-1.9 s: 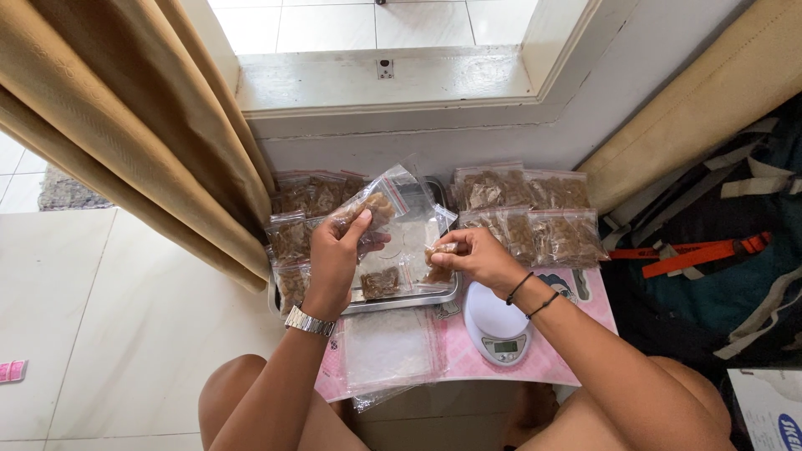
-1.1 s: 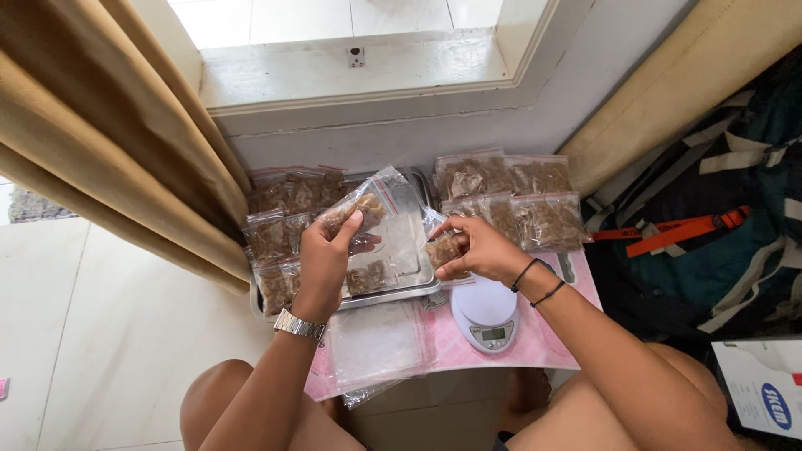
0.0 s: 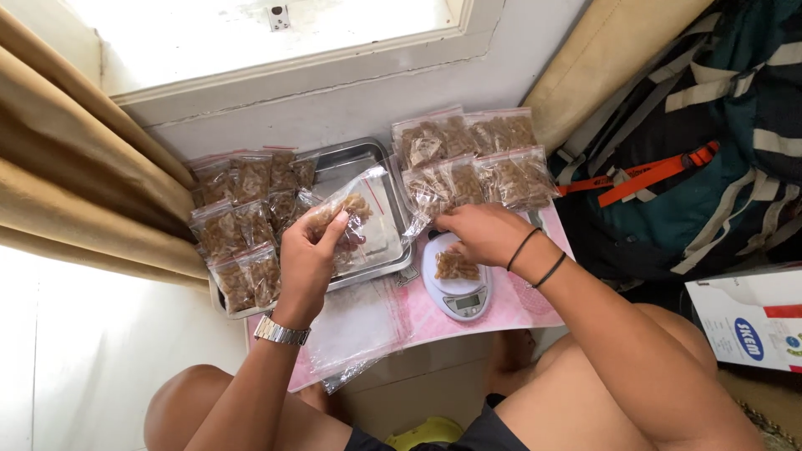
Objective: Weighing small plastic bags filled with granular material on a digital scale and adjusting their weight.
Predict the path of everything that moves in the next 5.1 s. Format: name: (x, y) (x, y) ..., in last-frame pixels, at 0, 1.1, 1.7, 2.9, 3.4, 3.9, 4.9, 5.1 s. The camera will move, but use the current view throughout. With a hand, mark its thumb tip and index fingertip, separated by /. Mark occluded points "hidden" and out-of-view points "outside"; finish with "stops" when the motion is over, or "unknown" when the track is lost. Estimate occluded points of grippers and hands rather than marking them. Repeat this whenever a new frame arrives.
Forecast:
larger clear zip bag with brown packets: (343, 210) (347, 212) (359, 214) (388, 221) (384, 226) (383, 223) (375, 224) (373, 223)
small packet of brown granules: (455, 263) (455, 265) (452, 239) (413, 214) (404, 232) (393, 234) (387, 240) (386, 240)
left hand: (343, 215)/(347, 203) (347, 217)/(352, 206) (351, 215)/(359, 210) (356, 223)/(372, 217) (333, 219)/(361, 214) (347, 219)/(365, 207) (388, 235)/(368, 213) (385, 235)/(368, 217)
right hand: (452, 250)/(448, 234) (463, 274)/(450, 243) (464, 240)/(449, 231) (425, 200)/(421, 178) (415, 216)/(420, 191) (411, 208)/(418, 184) (390, 214)/(402, 178) (391, 207)/(407, 174)

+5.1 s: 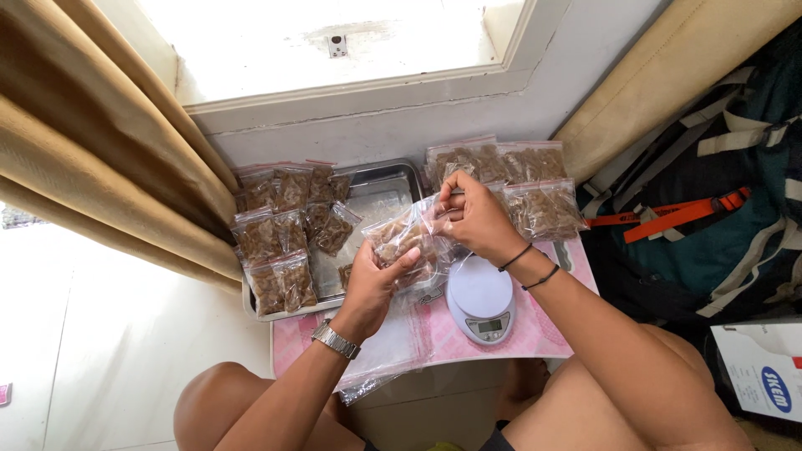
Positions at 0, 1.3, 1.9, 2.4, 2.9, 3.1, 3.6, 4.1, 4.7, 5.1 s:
larger clear zip bag with brown packets: (407, 239) (326, 197) (333, 200) (343, 202) (345, 206) (348, 208) (358, 211) stops
small packet of brown granules: (347, 274) (347, 274) (383, 247) (409, 227) (434, 227) (438, 242) (463, 260) (478, 282) stops
left hand: (418, 252)/(402, 233) (322, 199)/(309, 194) (326, 202)/(320, 197) (339, 204)/(331, 197) (343, 206)/(334, 198) (347, 207)/(336, 199) (359, 212)/(350, 203) stops
right hand: (426, 226)/(443, 196) (414, 232)/(403, 231) (388, 281)/(385, 263) (416, 242)/(432, 221) (431, 236)/(431, 223) (435, 240)/(440, 236) (470, 283)/(471, 274) (467, 268)/(468, 258) (474, 280)/(470, 262) (484, 296)/(468, 269)

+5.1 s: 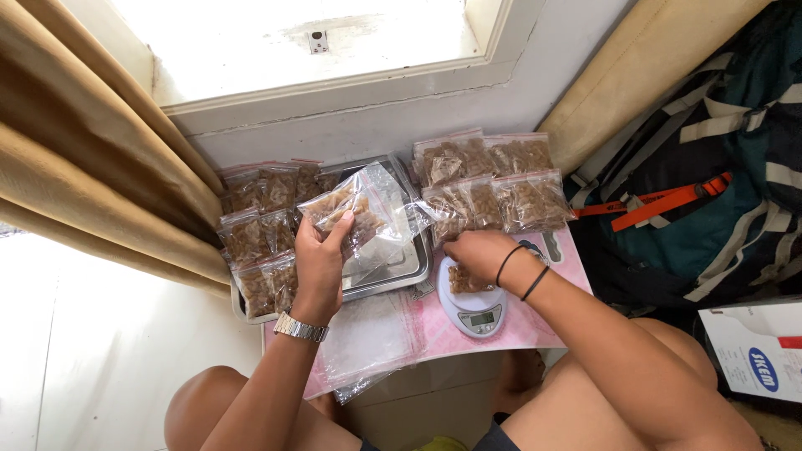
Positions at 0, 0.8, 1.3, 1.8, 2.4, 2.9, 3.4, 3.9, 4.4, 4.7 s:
larger clear zip bag with brown packets: (351, 212) (361, 216) (391, 231) (379, 224) (383, 224) (377, 224) (371, 223) (375, 229) (373, 225) (365, 221)
small packet of brown granules: (469, 278) (448, 195) (454, 243) (434, 231) (414, 237) (406, 245) (394, 248) (392, 256) (390, 249) (387, 239)
left hand: (352, 213)/(340, 202) (358, 218)/(349, 206) (391, 239)/(383, 222) (380, 228)/(376, 212) (373, 222)/(367, 216) (369, 224)/(360, 216) (366, 220)/(358, 212) (378, 224)/(362, 210) (374, 233)/(358, 214) (366, 230)/(352, 211)
right hand: (477, 289)/(460, 263) (460, 213)/(446, 196) (456, 262)/(438, 249) (452, 219)/(434, 184) (439, 197)/(420, 179) (421, 234)/(419, 158) (415, 244)/(411, 170) (415, 242)/(395, 185) (419, 223)/(417, 181) (433, 257)/(435, 241)

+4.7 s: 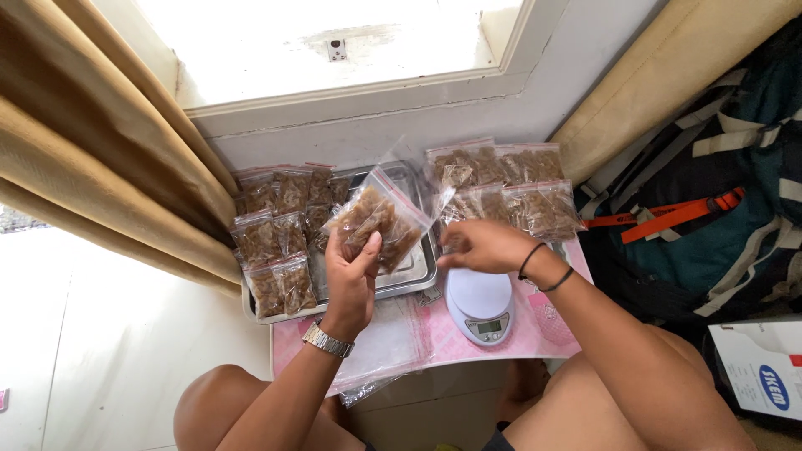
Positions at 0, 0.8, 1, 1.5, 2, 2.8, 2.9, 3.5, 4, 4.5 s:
larger clear zip bag with brown packets: (376, 225) (407, 234) (410, 237) (409, 232) (409, 230) (412, 238) (409, 238) (416, 249) stops
left hand: (377, 234)/(363, 216) (394, 230)/(395, 217) (402, 241)/(401, 228) (413, 235)/(415, 237) (411, 238)/(407, 226) (421, 237)/(413, 244) (414, 234)/(407, 244) (421, 240)/(415, 242) (379, 225)/(388, 207) (339, 223)/(367, 216)
right hand: (442, 263)/(443, 247) (427, 229)/(423, 203) (431, 259)/(429, 242) (431, 236)/(429, 224) (422, 244)/(426, 234) (425, 227)/(429, 227) (430, 230)/(432, 229) (436, 211)/(432, 211) (447, 211)/(430, 203) (467, 184)/(447, 212)

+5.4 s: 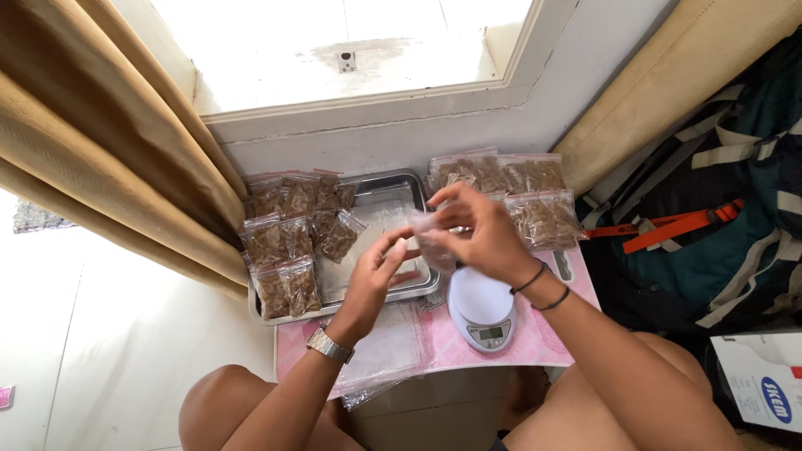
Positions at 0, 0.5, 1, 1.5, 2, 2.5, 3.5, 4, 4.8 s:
larger clear zip bag with brown packets: (434, 243) (415, 240) (417, 240) (403, 235) (412, 236) (423, 247) (480, 300) stops
left hand: (406, 242)/(419, 227) (390, 234)/(406, 230) (428, 255)/(425, 244) (410, 246)/(409, 239) (402, 237)/(411, 239) (412, 244)/(420, 247) (451, 317)/(441, 303) (439, 313)/(427, 307) (442, 313)/(432, 307)
right hand: (430, 236)/(429, 199) (444, 228)/(449, 179) (434, 236)/(442, 228) (427, 235)/(432, 235) (432, 235)/(430, 232) (440, 240)/(445, 236) (493, 279)/(500, 273) (493, 284)/(505, 277) (496, 291)/(476, 270)

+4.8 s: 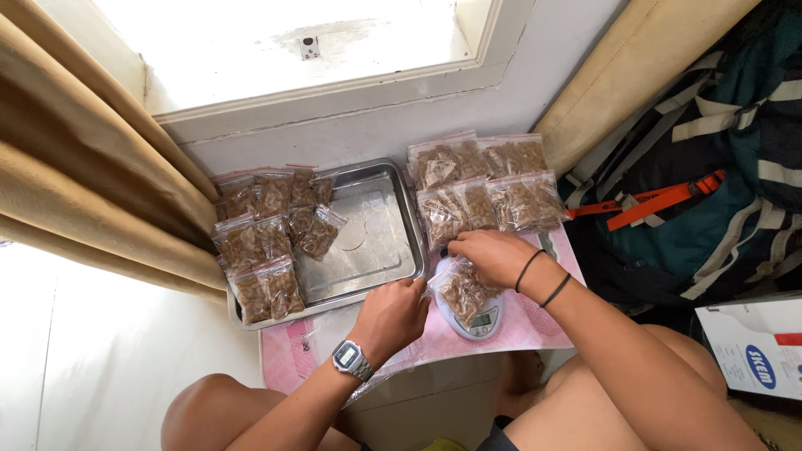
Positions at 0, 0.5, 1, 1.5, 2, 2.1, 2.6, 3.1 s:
larger clear zip bag with brown packets: (464, 288) (464, 291) (467, 292) (451, 257) (480, 155) (489, 143) (504, 159) (499, 154)
left hand: (428, 303)/(417, 298) (435, 314)/(432, 304) (434, 294)/(427, 276) (460, 278)/(443, 243) (483, 175)/(474, 168) (487, 161)/(478, 157) (480, 156)/(477, 153) (456, 180)/(470, 175)
right hand: (482, 277)/(461, 257) (469, 264)/(458, 256) (470, 267)/(465, 260) (476, 272)/(469, 250) (505, 148)/(515, 122) (523, 136)/(535, 98) (533, 148)/(536, 142) (530, 140)/(530, 137)

